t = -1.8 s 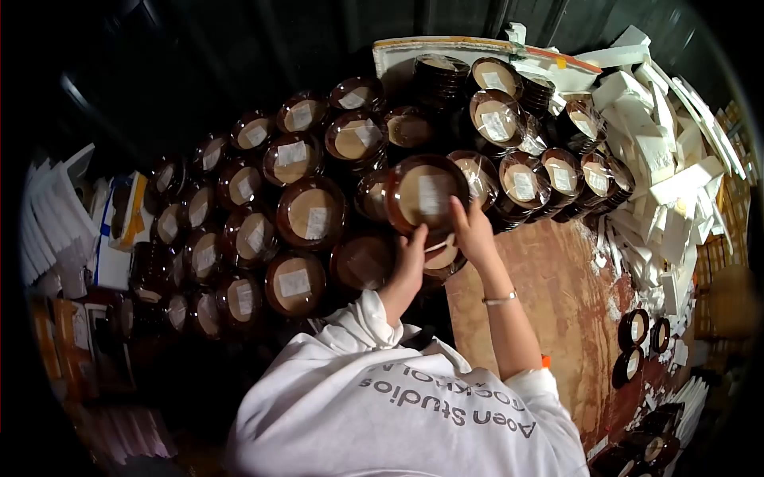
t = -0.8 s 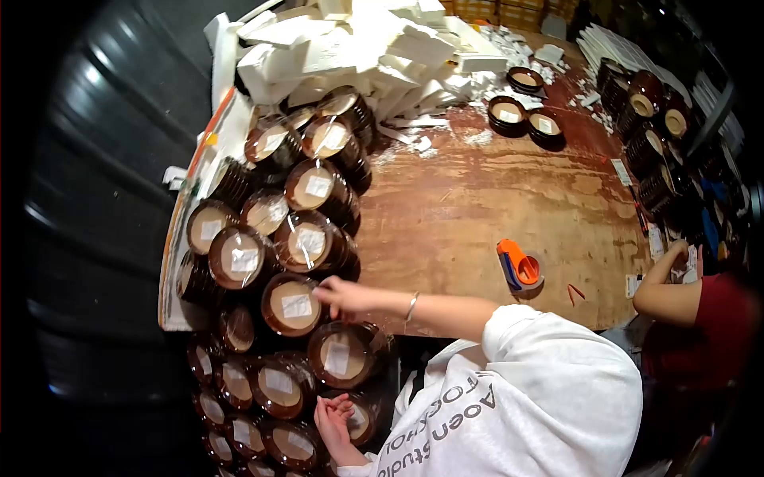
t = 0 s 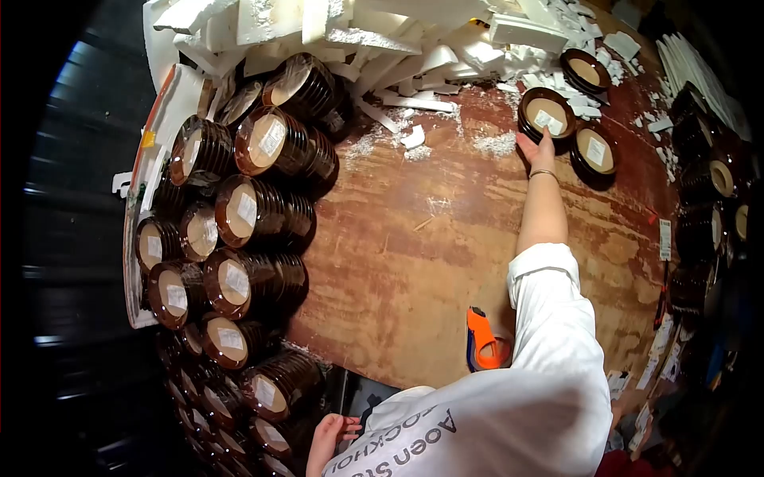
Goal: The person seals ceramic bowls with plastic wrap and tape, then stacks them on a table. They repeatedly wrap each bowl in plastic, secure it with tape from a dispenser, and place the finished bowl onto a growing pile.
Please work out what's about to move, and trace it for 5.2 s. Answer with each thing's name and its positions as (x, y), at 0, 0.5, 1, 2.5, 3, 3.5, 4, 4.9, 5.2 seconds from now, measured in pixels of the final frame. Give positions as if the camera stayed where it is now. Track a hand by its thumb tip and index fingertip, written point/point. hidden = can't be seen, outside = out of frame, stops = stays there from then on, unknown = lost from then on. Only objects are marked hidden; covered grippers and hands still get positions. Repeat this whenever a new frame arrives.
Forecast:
nested brown ceramic bowls with label: (546, 117) (541, 127) (421, 308) (414, 350) (417, 350) (418, 352) (390, 392) stops
orange and blue tape dispenser: (486, 342) (486, 342) (486, 342) (490, 339) (483, 371) (443, 406) (428, 421) (427, 430) (455, 422)
left hand: (339, 416)/(348, 422) (340, 403)/(348, 407) (362, 351)/(363, 337) (385, 337)/(381, 323) (394, 333)/(393, 320) (408, 323)/(409, 317) (404, 426)/(414, 410) (287, 357)/(291, 353) (347, 331)/(350, 332)
right hand: (533, 128)/(521, 127) (535, 144)/(533, 144) (430, 329)/(428, 318) (473, 354)/(489, 348) (483, 380)/(477, 371) (428, 429)/(441, 404) (424, 445)/(428, 419) (432, 459)/(438, 436) (451, 455)/(463, 432)

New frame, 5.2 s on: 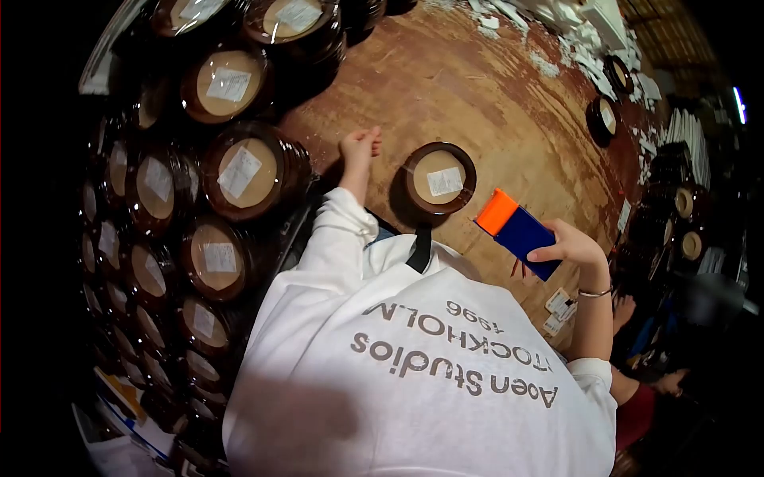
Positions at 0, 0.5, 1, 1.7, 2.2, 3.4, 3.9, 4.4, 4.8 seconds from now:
nested brown ceramic bowls with label: (438, 179) (438, 179) (446, 179) (460, 180) (452, 181) (452, 184) (439, 177) (438, 179) (430, 177)
orange and blue tape dispenser: (519, 233) (526, 221) (526, 221) (528, 252) (492, 229) (532, 275) (537, 228) (501, 178) (484, 162)
left hand: (377, 128)/(377, 133) (408, 154)/(401, 161) (417, 155)/(412, 152) (442, 215)/(473, 189) (456, 229)/(471, 218) (475, 176)/(458, 158) (431, 132)/(435, 150) (414, 130)/(428, 148) (396, 148)/(410, 153)
right hand: (533, 260)/(526, 246) (536, 240)/(533, 227) (529, 231)/(531, 228) (530, 256)/(524, 258) (483, 225)/(490, 227) (544, 272)/(533, 263) (552, 232)/(534, 230) (478, 185)/(503, 189) (455, 180)/(485, 175)

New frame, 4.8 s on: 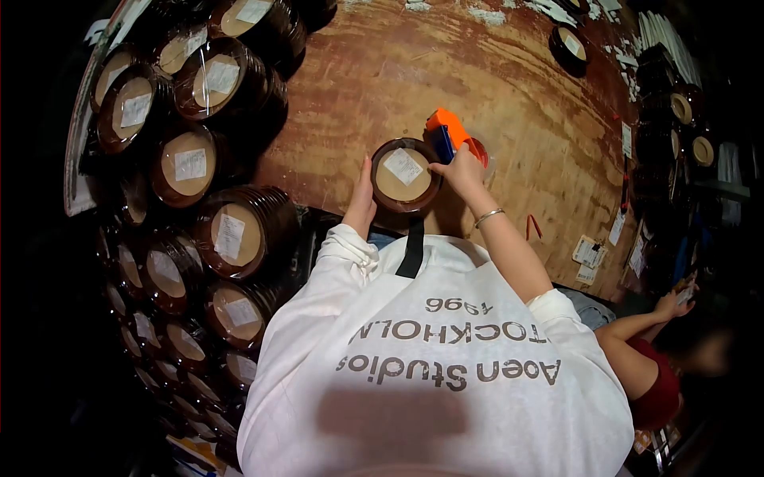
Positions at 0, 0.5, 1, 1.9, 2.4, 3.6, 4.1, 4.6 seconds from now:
nested brown ceramic bowls with label: (405, 175) (414, 174) (421, 160) (419, 159) (419, 159) (419, 159) (421, 155) (418, 125)
orange and blue tape dispenser: (455, 140) (454, 126) (488, 179) (481, 175) (509, 136) (514, 142) (508, 147) (484, 145)
left hand: (364, 158)/(381, 156) (368, 167)/(378, 165) (376, 141)/(384, 142) (377, 104)/(384, 107) (351, 156)/(356, 161) (406, 164)/(388, 151) (439, 185)/(446, 166) (417, 141)/(404, 125)
right hand: (431, 168)/(461, 152) (442, 156)/(464, 138) (495, 203)/(476, 183) (505, 201)/(491, 183) (519, 151)/(526, 116) (517, 147)/(526, 139) (511, 148)/(512, 150) (497, 131)/(489, 146)

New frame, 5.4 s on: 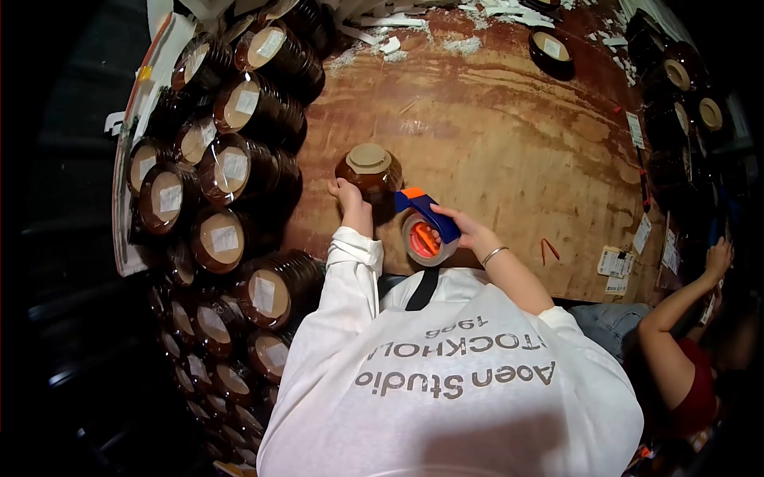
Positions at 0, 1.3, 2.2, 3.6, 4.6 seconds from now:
nested brown ceramic bowls with label: (369, 174) (390, 141) (395, 160) (404, 167) (405, 164)
orange and blue tape dispenser: (427, 227) (441, 179) (438, 218) (453, 232) (491, 195)
left hand: (336, 176)/(331, 179) (361, 147)/(366, 124) (388, 172)/(389, 177) (433, 209)/(442, 179) (408, 197)/(412, 190)
right hand: (435, 205)/(427, 219) (453, 158)/(440, 168) (438, 213)/(434, 228) (436, 221)/(441, 230) (475, 202)/(497, 193)

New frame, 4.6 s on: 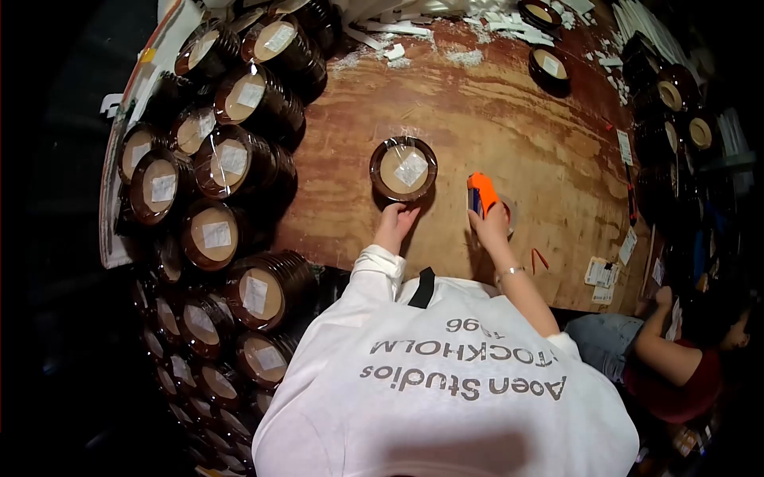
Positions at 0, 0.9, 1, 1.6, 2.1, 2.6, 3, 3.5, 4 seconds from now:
nested brown ceramic bowls with label: (403, 169) (403, 151) (378, 155) (217, 305) (216, 333) (224, 338) (214, 334) (160, 281) (200, 255)
left hand: (405, 202)/(408, 196) (321, 291)/(325, 281) (300, 291)/(301, 277) (208, 370)/(179, 369) (192, 401)/(164, 385) (191, 383)/(192, 356) (185, 387)/(183, 362) (207, 411)/(194, 391) (270, 407)/(264, 385)
right hand: (472, 210)/(492, 203) (411, 169)/(402, 169) (390, 176)/(382, 171) (195, 286)/(198, 273) (188, 305)/(196, 297) (206, 350)/(193, 316) (207, 343)/(201, 323) (148, 308)/(158, 303) (183, 278)/(197, 275)

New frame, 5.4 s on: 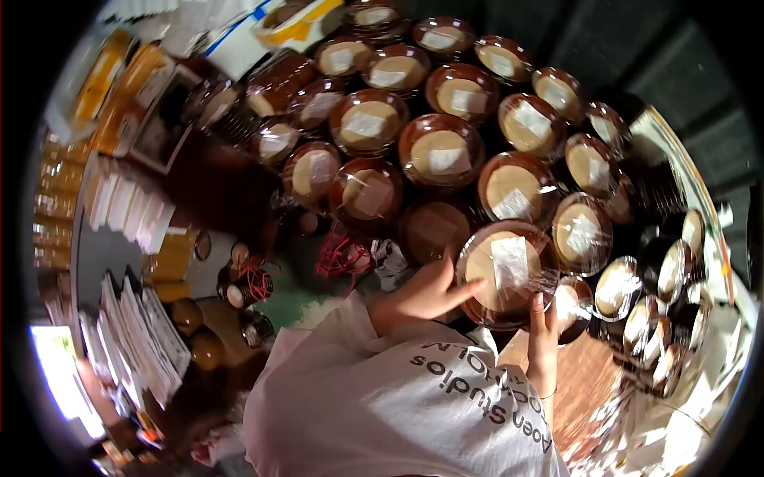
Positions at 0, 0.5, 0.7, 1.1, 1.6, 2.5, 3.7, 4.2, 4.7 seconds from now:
nested brown ceramic bowls with label: (506, 273) (339, 189) (284, 171) (300, 168) (300, 166) (306, 164) hidden hidden hidden
nested brown ceramic bowls with label: outside outside outside outside outside outside outside outside (540, 475)
left hand: (480, 286)/(466, 237) (309, 212)/(310, 200) (271, 190)/(270, 188) (283, 181)/(283, 182) (279, 184)/(291, 189) (256, 181)/(264, 177) (533, 448)/(549, 437) (522, 428)/(529, 417) (524, 442)/(532, 430)
right hand: (539, 295)/(539, 281) (447, 244)/(440, 216) (466, 233)/(457, 211) (484, 223)/(477, 203) (486, 227)/(476, 207) (517, 259)/(504, 241) outside outside (530, 476)/(531, 475)

